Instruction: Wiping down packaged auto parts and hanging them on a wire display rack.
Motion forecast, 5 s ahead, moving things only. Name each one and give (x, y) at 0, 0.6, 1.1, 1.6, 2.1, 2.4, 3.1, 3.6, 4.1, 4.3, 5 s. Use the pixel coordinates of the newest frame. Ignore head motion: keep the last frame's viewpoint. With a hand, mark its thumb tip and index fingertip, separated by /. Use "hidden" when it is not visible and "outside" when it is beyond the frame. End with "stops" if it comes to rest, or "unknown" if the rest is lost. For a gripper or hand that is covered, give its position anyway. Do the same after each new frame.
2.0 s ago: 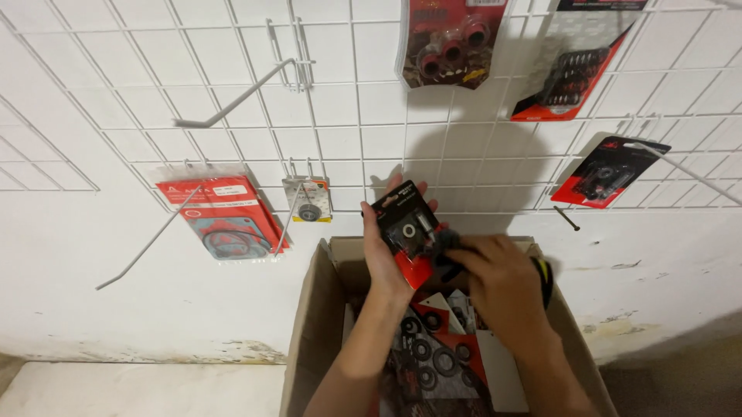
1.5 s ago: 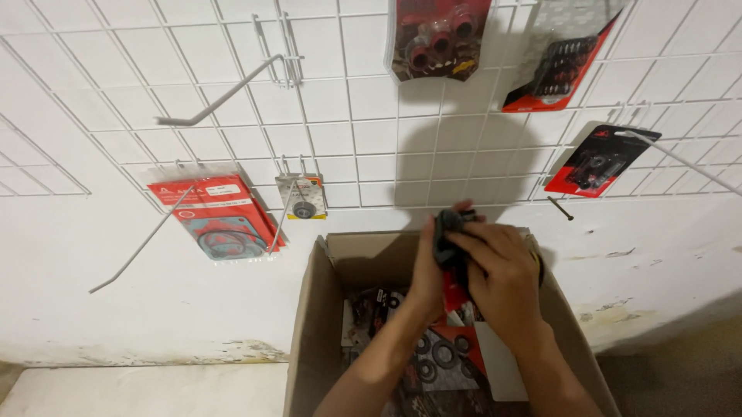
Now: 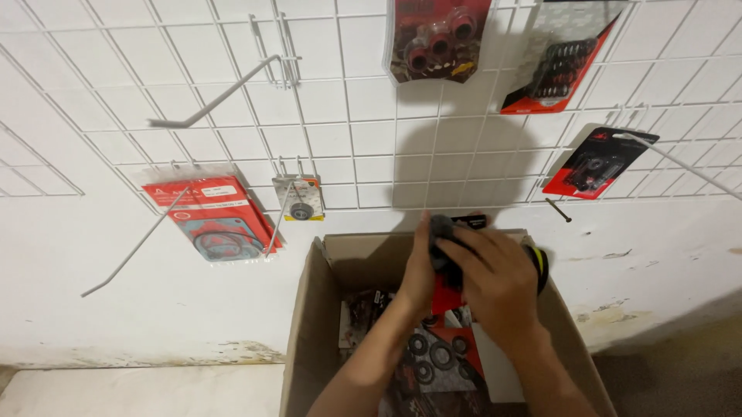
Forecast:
black and red blister pack of parts: (454, 264) (448, 258) (448, 258) (437, 245) (459, 228) (435, 229) (449, 239) (461, 249) (463, 252) (438, 234) (439, 265)
dark grey cloth with yellow patch: (450, 246) (472, 225) (474, 223) (501, 232) (503, 247) (408, 262) (479, 212) (491, 213) (488, 214) (411, 270) (454, 234)
left hand: (430, 194)/(450, 207) (414, 204)/(418, 218) (416, 198)/(420, 213) (420, 199)/(430, 208) (441, 224)/(424, 208) (424, 214)/(443, 199) (412, 216)/(441, 214) (418, 219)/(447, 215) (415, 214)/(443, 209) (393, 203)/(423, 198) (386, 208)/(417, 199)
right hand: (467, 242)/(436, 237) (485, 232)/(464, 227) (491, 236)/(467, 226) (505, 219)/(505, 208) (467, 244)/(482, 212) (408, 292)/(411, 248) (476, 237)/(481, 197) (498, 225)/(496, 196) (485, 233)/(486, 202) (417, 291)/(405, 269) (458, 259)/(444, 231)

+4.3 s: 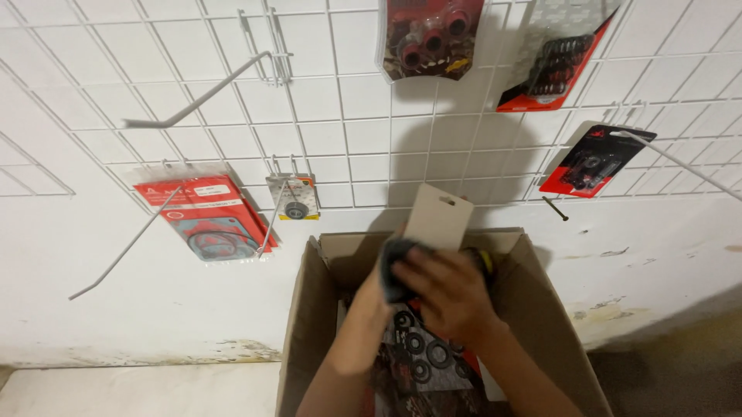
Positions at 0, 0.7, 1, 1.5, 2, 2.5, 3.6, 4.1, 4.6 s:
black and red blister pack of parts: (434, 232) (434, 264) (429, 234) (420, 237) (421, 244) (405, 231) (415, 240) (444, 248) (433, 233)
dark grey cloth with yellow patch: (406, 269) (450, 232) (397, 277) (422, 253) (450, 230) (428, 240) (445, 229) (476, 218) (434, 248)
left hand: (388, 201)/(419, 195) (380, 206)/(413, 196) (388, 205)/(420, 194) (376, 202)/(411, 187) (377, 203)/(410, 185) (409, 219)/(440, 193) (411, 234)/(439, 195) (416, 246)/(444, 199) (412, 242)/(434, 202)
right hand: (412, 290)/(400, 268) (454, 258)/(440, 229) (426, 284)/(393, 275) (437, 267)/(420, 251) (459, 256)/(450, 229) (438, 257)/(432, 233) (454, 249)/(453, 224) (481, 244)/(486, 210) (437, 277)/(441, 246)

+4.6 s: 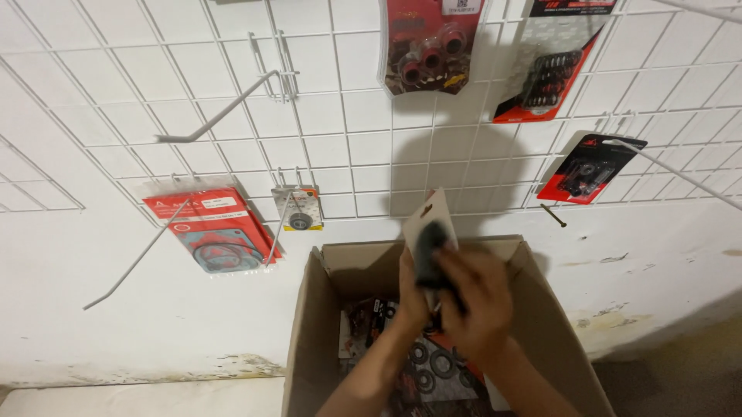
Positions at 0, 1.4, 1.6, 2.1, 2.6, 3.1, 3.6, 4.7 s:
black and red blister pack of parts: (432, 243) (452, 271) (454, 275) (461, 252) (431, 245) (434, 251) (429, 252) (449, 259)
dark grey cloth with yellow patch: (434, 257) (472, 234) (469, 245) (443, 258) (414, 277) (418, 270) (426, 265) (435, 279)
left hand: (413, 252)/(433, 214) (438, 253)/(467, 239) (446, 243)/(477, 228) (441, 264)/(470, 238) (421, 248)/(428, 245) (419, 234)/(421, 222) (417, 222)/(421, 214) (425, 243)/(459, 245)
right hand: (438, 286)/(441, 255) (473, 258)/(477, 229) (468, 265)/(471, 238) (457, 274)/(451, 246) (437, 298)/(414, 279) (442, 287)/(418, 269) (437, 286)/(424, 264) (447, 289)/(436, 281)

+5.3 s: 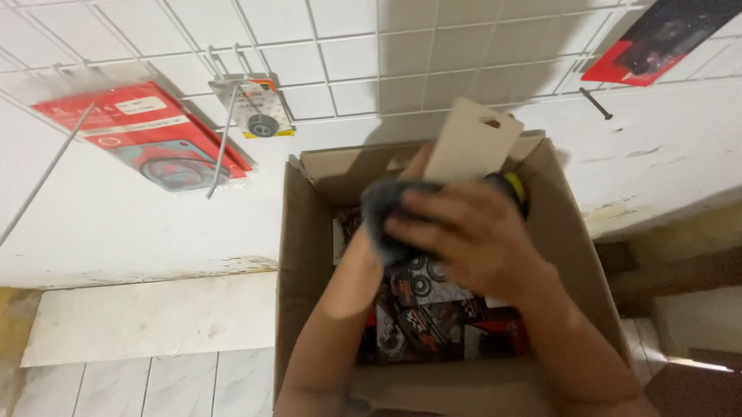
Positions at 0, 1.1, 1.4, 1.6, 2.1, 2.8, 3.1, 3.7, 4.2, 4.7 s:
black and red blister pack of parts: (461, 174) (457, 156) (443, 145) (451, 147) (454, 145) (452, 153) (449, 146) (435, 123) (465, 118) (440, 131)
dark grey cloth with yellow patch: (400, 220) (459, 136) (465, 118) (451, 134) (415, 154) (471, 114) (485, 98) (424, 158) (534, 122) (547, 101)
left hand: (425, 150)/(456, 151) (430, 137)/(456, 124) (407, 127)/(444, 121) (412, 133)/(438, 116) (429, 131)/(445, 111) (427, 139)/(443, 115) (410, 132)/(429, 121) (411, 112)/(419, 82) (453, 114)/(416, 53) (432, 91)/(459, 80)
right hand: (430, 222)/(400, 213) (461, 178)/(454, 134) (462, 150)/(457, 118) (456, 163)/(450, 124) (430, 176)/(424, 135) (463, 153)/(468, 113) (475, 137)/(475, 107) (437, 172)/(428, 139) (479, 129)/(531, 90) (544, 106)/(558, 66)

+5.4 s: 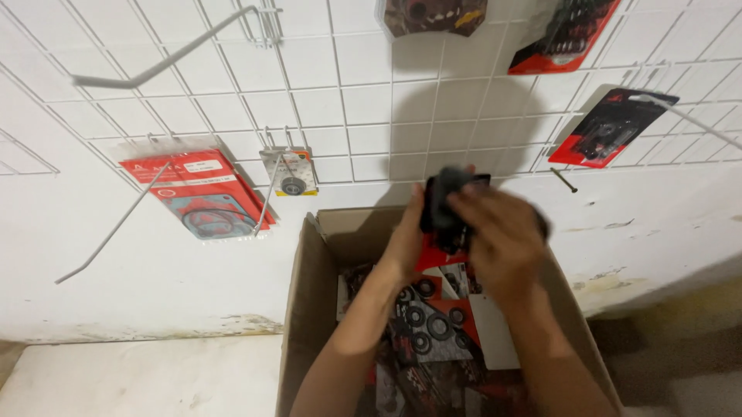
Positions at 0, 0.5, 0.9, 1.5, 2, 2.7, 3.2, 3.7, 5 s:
black and red blister pack of parts: (449, 222) (443, 213) (446, 216) (445, 219) (440, 214) (449, 220) (419, 207) (404, 199) (428, 212)
dark grey cloth with yellow patch: (452, 199) (475, 182) (480, 183) (463, 193) (476, 182) (477, 181) (434, 233) (420, 236) (441, 224)
left hand: (420, 166)/(447, 175) (411, 157)/(454, 165) (407, 177)/(435, 185) (420, 170)/(442, 170) (423, 148)/(438, 157) (418, 177)/(454, 177) (384, 161)/(431, 158) (371, 158)/(407, 149) (406, 158)/(435, 159)
right hand: (483, 213)/(450, 198) (492, 193)/(463, 183) (504, 194)/(472, 184) (488, 199)/(455, 194) (495, 191)/(467, 186) (498, 194)/(466, 186) (434, 236)/(415, 238) (428, 240)/(403, 243) (467, 229)/(435, 228)

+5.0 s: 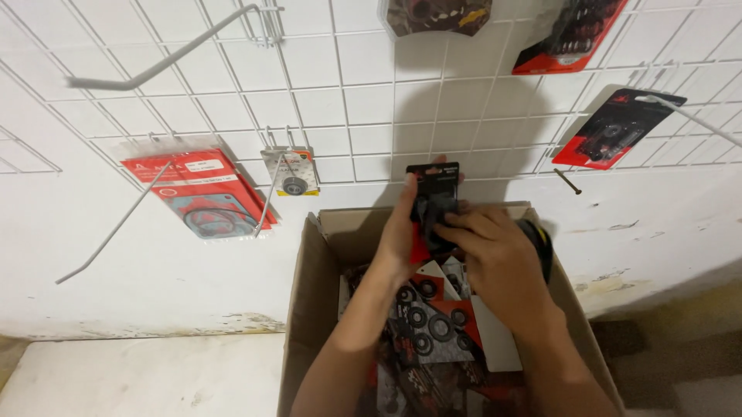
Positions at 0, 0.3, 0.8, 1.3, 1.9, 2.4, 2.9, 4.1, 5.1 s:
black and red blister pack of parts: (432, 213) (463, 228) (457, 225) (404, 194) (391, 191) (404, 192) (466, 222) (455, 221) (460, 227)
dark grey cloth with yellow patch: (446, 226) (474, 195) (466, 197) (447, 213) (408, 243) (414, 246) (462, 205) (486, 189) (467, 200)
left hand: (411, 158)/(440, 158) (443, 182)/(463, 186) (444, 165)/(455, 180) (362, 160)/(409, 137) (332, 171)/(374, 139) (349, 172)/(392, 140) (418, 174)/(475, 167) (423, 175)/(458, 177) (441, 173)/(455, 180)
right hand: (472, 231)/(440, 230) (497, 207)/(468, 196) (493, 203)/(464, 197) (474, 220)/(447, 209) (437, 255)/(410, 248) (435, 249)/(407, 248) (488, 214)/(452, 204) (504, 204)/(475, 196) (492, 209)/(459, 202)

